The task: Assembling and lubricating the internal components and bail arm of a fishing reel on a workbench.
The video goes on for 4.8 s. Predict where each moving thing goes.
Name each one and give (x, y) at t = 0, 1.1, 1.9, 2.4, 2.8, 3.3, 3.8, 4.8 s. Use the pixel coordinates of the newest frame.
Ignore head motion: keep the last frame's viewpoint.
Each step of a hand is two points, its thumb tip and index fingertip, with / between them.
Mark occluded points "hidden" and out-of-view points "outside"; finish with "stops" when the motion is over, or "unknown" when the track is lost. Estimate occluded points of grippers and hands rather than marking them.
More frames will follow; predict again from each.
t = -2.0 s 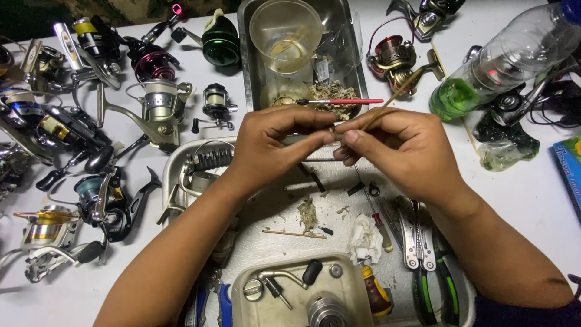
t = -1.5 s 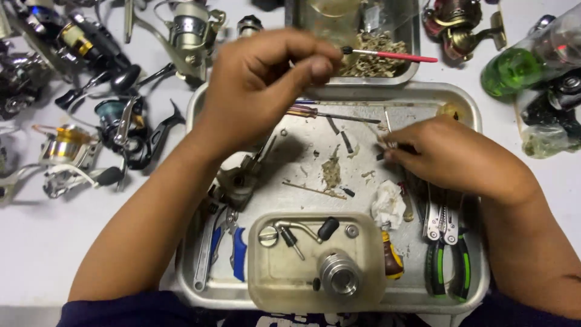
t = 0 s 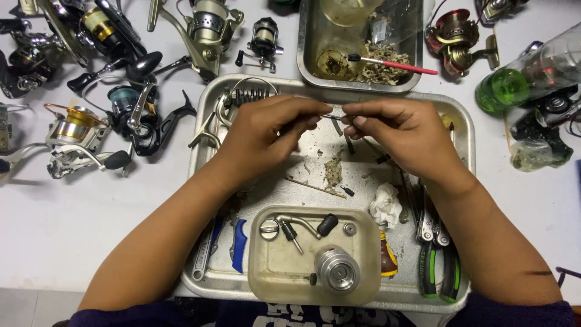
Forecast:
small metal line roller: (333, 116) (335, 125) hidden hidden hidden (290, 111) (351, 146) (362, 143)
silver reel rotor with bail arm: (231, 111) (231, 111) (231, 111) (259, 120) (258, 120) (262, 117) (317, 160) (331, 169)
left hand: (314, 123)/(328, 110) (142, 118)/(177, 158) (229, 109)/(239, 79) (268, 142)/(260, 114) (265, 139)/(255, 126) (255, 103)/(267, 114) (321, 139)/(331, 155) (329, 185)/(328, 164)
right hand: (356, 121)/(347, 107) (341, 142)/(336, 133) (327, 146)/(322, 141) (324, 142)/(317, 129) (323, 119)/(318, 112) (301, 127)/(300, 94) (352, 141)/(355, 124) (363, 146)/(362, 133)

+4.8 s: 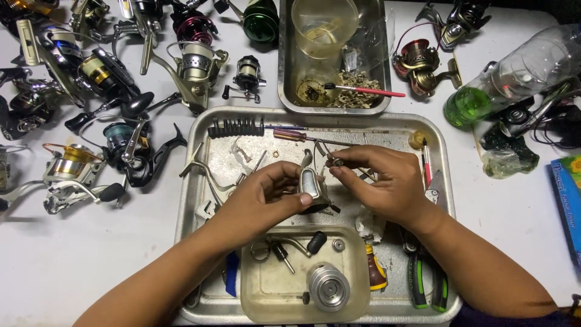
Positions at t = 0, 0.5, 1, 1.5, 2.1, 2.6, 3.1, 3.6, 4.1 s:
small metal line roller: (337, 163) (331, 174) (343, 155) (329, 132) (324, 136) (318, 139) (280, 112) (291, 116) hidden
silver reel rotor with bail arm: (311, 188) (313, 194) (323, 183) (338, 166) (335, 161) (327, 155) (303, 142) (301, 147) (307, 169)
red-handled brush: (365, 90) (365, 90) (365, 90) (365, 90) (365, 90) (365, 90) (365, 90) (367, 77) (368, 123)
left hand: (309, 204)/(309, 184) (318, 218)/(309, 192) (310, 185)/(317, 170) (313, 134)/(308, 145) (318, 139)/(321, 132) (311, 146)/(320, 141) (269, 112)/(271, 118) (276, 114)/(275, 120) (309, 157)/(310, 151)
right hand: (338, 166)/(336, 154) (334, 177)/(330, 165) (345, 164)/(343, 147) (335, 134)/(328, 118) (329, 139)/(333, 131) (344, 130)/(336, 127) (362, 70)/(363, 67) (371, 86)/(367, 80) (382, 115)/(374, 119)

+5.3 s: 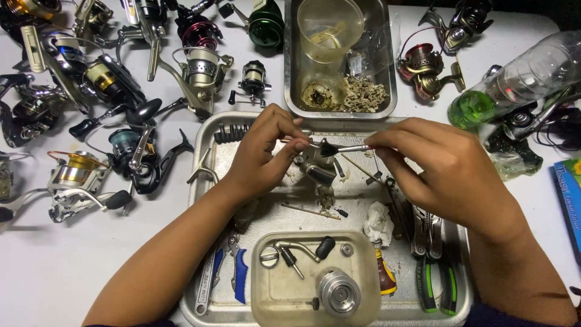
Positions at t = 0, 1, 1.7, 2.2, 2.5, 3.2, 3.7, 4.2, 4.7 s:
small metal line roller: (311, 142) (300, 116) (299, 115) (297, 113) (284, 103) (285, 104) (286, 108) (288, 112) (298, 119)
silver reel rotor with bail arm: (318, 169) (307, 163) (308, 156) (306, 156) (299, 146) (298, 145) (298, 150) (298, 154) (304, 160)
red-handled brush: (367, 147) (348, 116) (348, 115) (349, 116) (390, 59) (377, 97) stops
crumpled white tissue: (378, 223) (378, 223) (378, 223) (378, 223) (378, 223) (378, 223) (380, 227) (386, 236) (379, 229)
dirty tissue scrap: (325, 197) (325, 197) (325, 197) (325, 197) (325, 197) (325, 197) (325, 197) (326, 197) (353, 165)
left hand: (304, 143)/(305, 141) (282, 119)/(286, 123) (281, 114)/(288, 119) (281, 114)/(285, 119) (266, 106)/(271, 110) (266, 105)/(269, 112) (265, 108)/(270, 115) (268, 111)/(272, 117) (279, 117)/(279, 123)
right hand: (381, 155)/(370, 141) (348, 109)/(344, 113) (348, 94)/(347, 102) (348, 97)/(346, 92) (389, 63)/(389, 53) (402, 124)/(395, 122) (375, 219)/(373, 221) (348, 202)/(323, 202) (357, 152)/(356, 151)

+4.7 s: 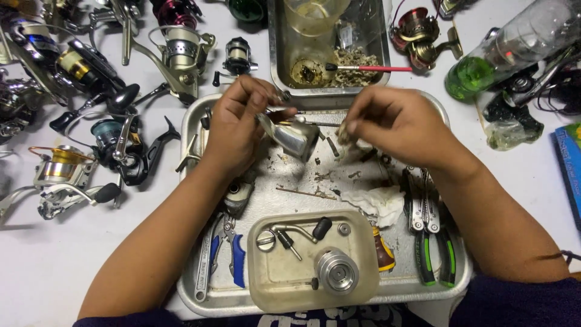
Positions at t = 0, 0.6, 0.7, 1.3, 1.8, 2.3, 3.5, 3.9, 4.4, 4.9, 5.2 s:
small metal line roller: (285, 95) (309, 129) (315, 140) (313, 142) (312, 148) (309, 124) (321, 132) (313, 125) (317, 130) (321, 132) (319, 136)
silver reel rotor with bail arm: (294, 139) (305, 173) (307, 177) (301, 172) (298, 180) (316, 171) (308, 182) (302, 174) (314, 182) (323, 176) (319, 183)
dirty tissue scrap: (346, 141) (322, 151) (328, 161) (326, 161) (337, 177) hidden (325, 157) (335, 138) (323, 135) hidden hidden
left hand: (264, 94)/(265, 100) (303, 127)/(295, 126) (306, 131)/(298, 130) (309, 132)/(303, 126) (314, 142)/(304, 133) (298, 120)/(297, 122) (298, 116)/(311, 120) (290, 109)/(303, 127) (299, 119)/(314, 125) (305, 124)/(316, 128) (302, 128)/(311, 137)
right hand: (350, 127)/(349, 126) (319, 148)/(310, 134) (323, 151)/(316, 138) (315, 153)/(311, 148) (319, 164)/(315, 169) (320, 136)/(312, 140) (323, 145)/(320, 133) (337, 130)/(333, 114) (329, 130)/(325, 126) (329, 133)/(327, 132) (335, 137)/(332, 129)

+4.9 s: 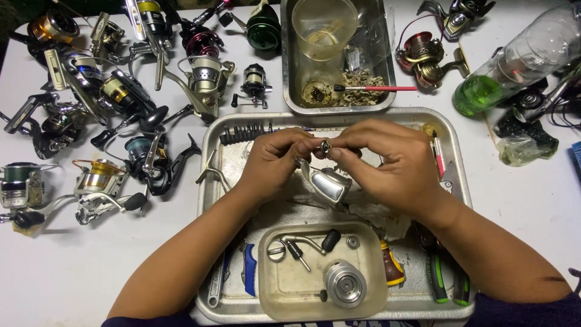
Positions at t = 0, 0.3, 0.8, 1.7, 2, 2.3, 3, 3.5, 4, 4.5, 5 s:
small metal line roller: (325, 146) (324, 150) (326, 144) (325, 140) (328, 143) (335, 151) (333, 145) (335, 146) (337, 153) (333, 149) (337, 153)
silver reel rotor with bail arm: (329, 187) (325, 194) (333, 189) (340, 183) (344, 180) (339, 171) (348, 180) (343, 189) (344, 192) (344, 187) (347, 192)
left hand: (311, 139)/(322, 143) (308, 143)/(317, 151) (311, 141)/(320, 146) (313, 149)/(320, 141) (319, 154)/(323, 142) (329, 164)/(329, 145) (322, 155)/(329, 144) (324, 151)/(331, 153) (330, 159)/(333, 158) (327, 157)/(330, 152) (328, 163)/(333, 155)
right hand: (331, 147)/(330, 146) (337, 151)/(335, 144) (330, 150)/(334, 143) (326, 151)/(334, 142) (331, 151)/(335, 145) (339, 159)/(339, 156) (340, 156)/(339, 143) (342, 159)/(342, 150) (342, 162)/(343, 153) (343, 155)/(342, 150) (344, 160)/(346, 149)

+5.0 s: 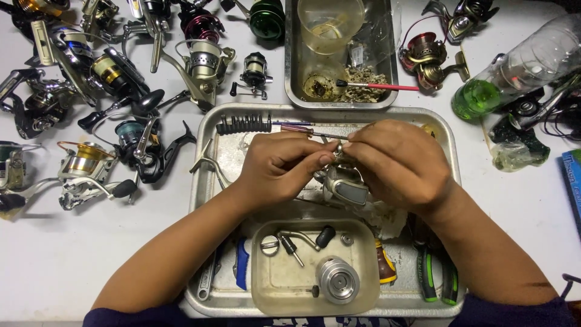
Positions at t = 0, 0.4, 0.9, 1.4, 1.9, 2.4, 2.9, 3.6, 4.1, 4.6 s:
silver reel rotor with bail arm: (347, 188) (342, 185) (338, 181) (335, 183) (337, 184) (331, 191) (336, 190) (336, 181) (336, 188) (329, 199)
dirty tissue scrap: (337, 166) (336, 165) (339, 164) (337, 164) (332, 165) (332, 158) (336, 159) (328, 151) (325, 145) (331, 141)
left hand: (330, 158)/(334, 151) (327, 156)/(332, 148) (330, 168)/(329, 157) (328, 165)/(328, 151) (327, 157)/(332, 153) (321, 155)/(320, 157) (324, 160)/(321, 163) (324, 162)/(322, 164) (329, 162)/(324, 166) (324, 145)/(317, 165)
right hand: (348, 155)/(349, 144) (339, 152)/(342, 145) (341, 153)/(336, 150) (344, 154)/(340, 149) (341, 147)/(338, 150) (343, 159)/(343, 153) (346, 158)/(352, 155) (343, 156)/(343, 176) (346, 158)/(338, 177) (339, 157)/(348, 142)

